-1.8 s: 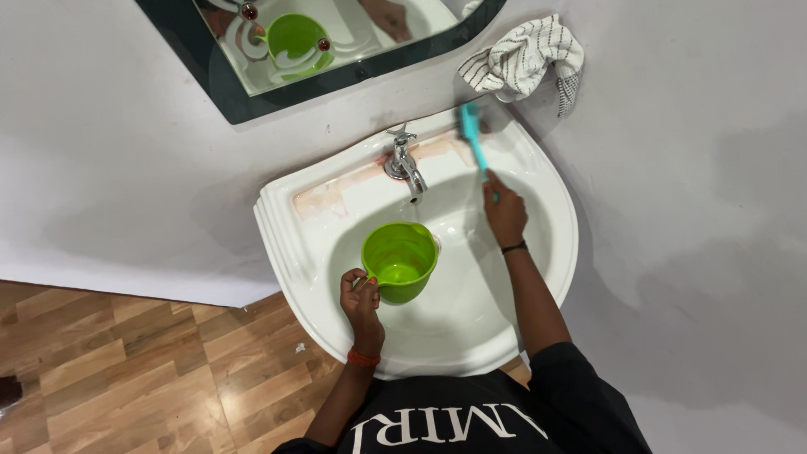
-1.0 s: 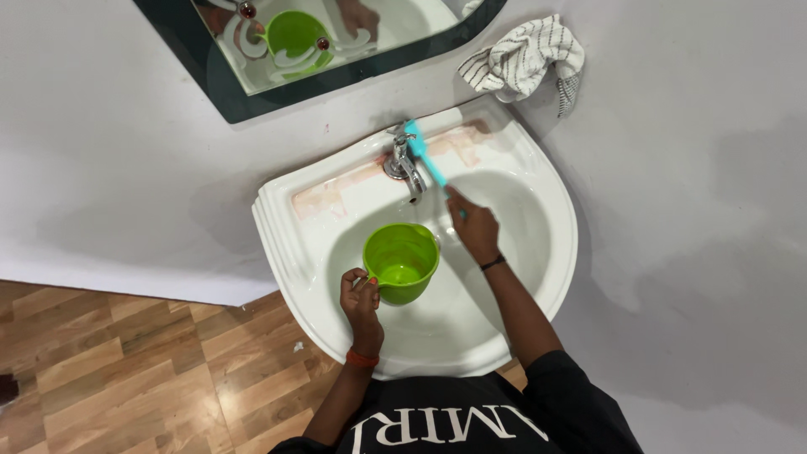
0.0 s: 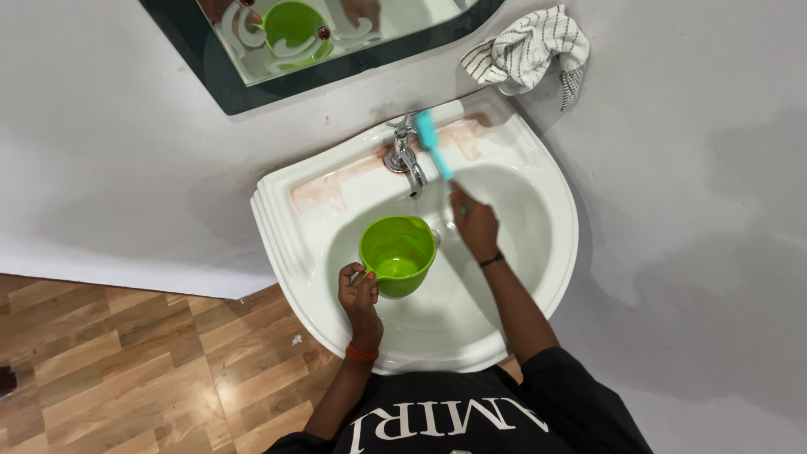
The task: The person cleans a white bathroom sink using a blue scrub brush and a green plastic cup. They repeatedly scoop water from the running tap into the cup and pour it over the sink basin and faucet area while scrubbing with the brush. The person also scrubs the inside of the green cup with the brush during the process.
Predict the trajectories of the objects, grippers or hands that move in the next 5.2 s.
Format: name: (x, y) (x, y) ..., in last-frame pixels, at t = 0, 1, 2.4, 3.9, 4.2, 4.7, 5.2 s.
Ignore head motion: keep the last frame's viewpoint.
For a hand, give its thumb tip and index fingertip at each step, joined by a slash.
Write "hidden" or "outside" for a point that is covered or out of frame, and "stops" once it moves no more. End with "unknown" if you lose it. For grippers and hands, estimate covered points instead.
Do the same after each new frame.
blue scrub brush: (435, 150) (428, 147) (455, 137) (460, 138) (428, 150) (481, 133) (485, 142)
right hand: (451, 197)/(452, 182) (450, 195)/(450, 179) (461, 188)/(462, 172) (467, 184)/(470, 169) (459, 186)/(455, 172) (485, 181)/(487, 166) (490, 187)/(493, 171)

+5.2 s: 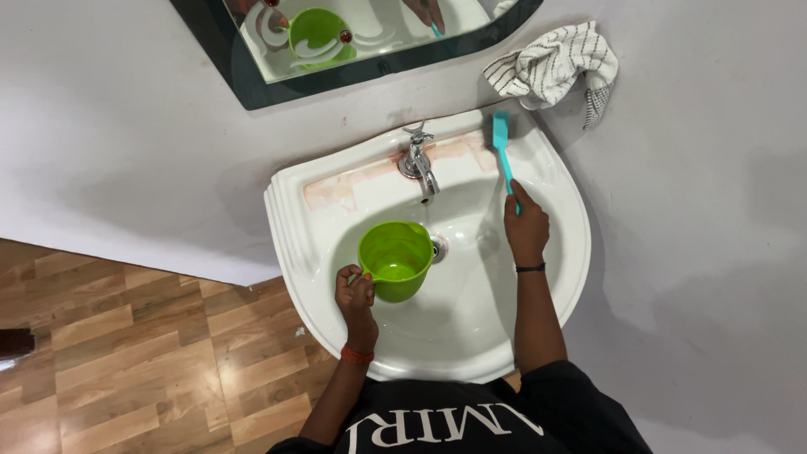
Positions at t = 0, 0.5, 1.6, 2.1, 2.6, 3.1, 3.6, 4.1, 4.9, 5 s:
blue scrub brush: (503, 153) (501, 157) (447, 173) (456, 170) (460, 173) (485, 167) (502, 161) (524, 159) (469, 178) (527, 165)
right hand: (504, 198)/(508, 182) (504, 203)/(507, 187) (484, 209)/(482, 195) (487, 208)/(486, 193) (492, 211)/(492, 197) (504, 209)/(506, 193) (511, 205)/(515, 191) (524, 204)/(528, 191) (506, 215)/(503, 200) (531, 210)/(533, 196)

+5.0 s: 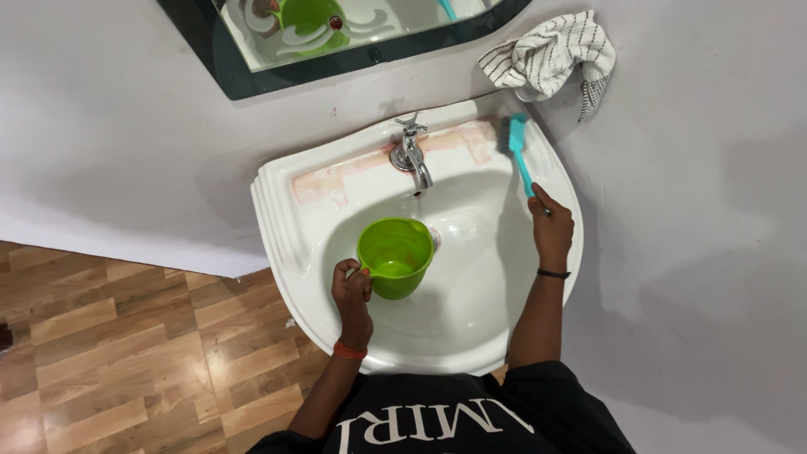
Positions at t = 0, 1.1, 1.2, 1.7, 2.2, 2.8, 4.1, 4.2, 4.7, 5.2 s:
blue scrub brush: (520, 156) (492, 165) (443, 186) (439, 184) (452, 188) (437, 166) (492, 141) (447, 151) (479, 145) (504, 147)
right hand: (523, 202)/(525, 188) (504, 208)/(507, 192) (477, 225)/(477, 209) (472, 228)/(473, 212) (477, 234)/(477, 216) (460, 208)/(458, 192) (496, 182)/(500, 166) (466, 196)/(468, 179) (487, 188)/(490, 173) (511, 189)/(513, 172)

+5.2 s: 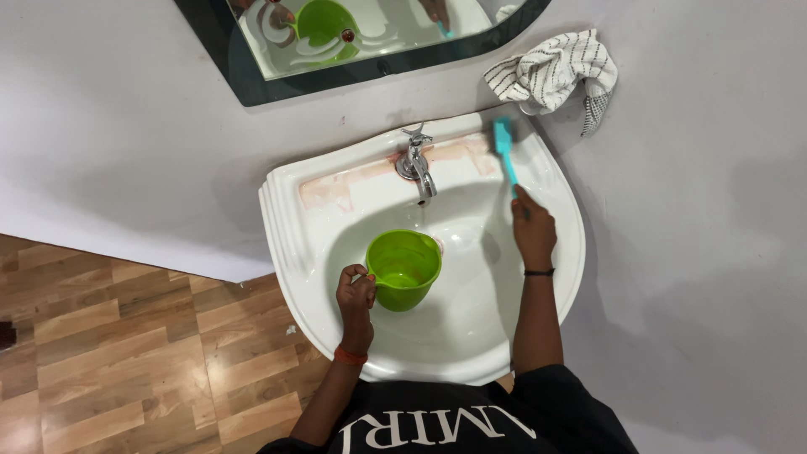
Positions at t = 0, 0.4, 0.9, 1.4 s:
green plastic cup: (403, 267) (400, 265) (390, 258) (384, 259)
blue scrub brush: (507, 158) (510, 181) (450, 205) (451, 232)
left hand: (371, 277)/(367, 274) (368, 278)/(363, 274) (362, 281)/(356, 275) (354, 286)/(345, 279)
right hand: (513, 199)/(515, 183) (524, 225)/(526, 213) (471, 254)/(471, 235) (468, 276)/(467, 259)

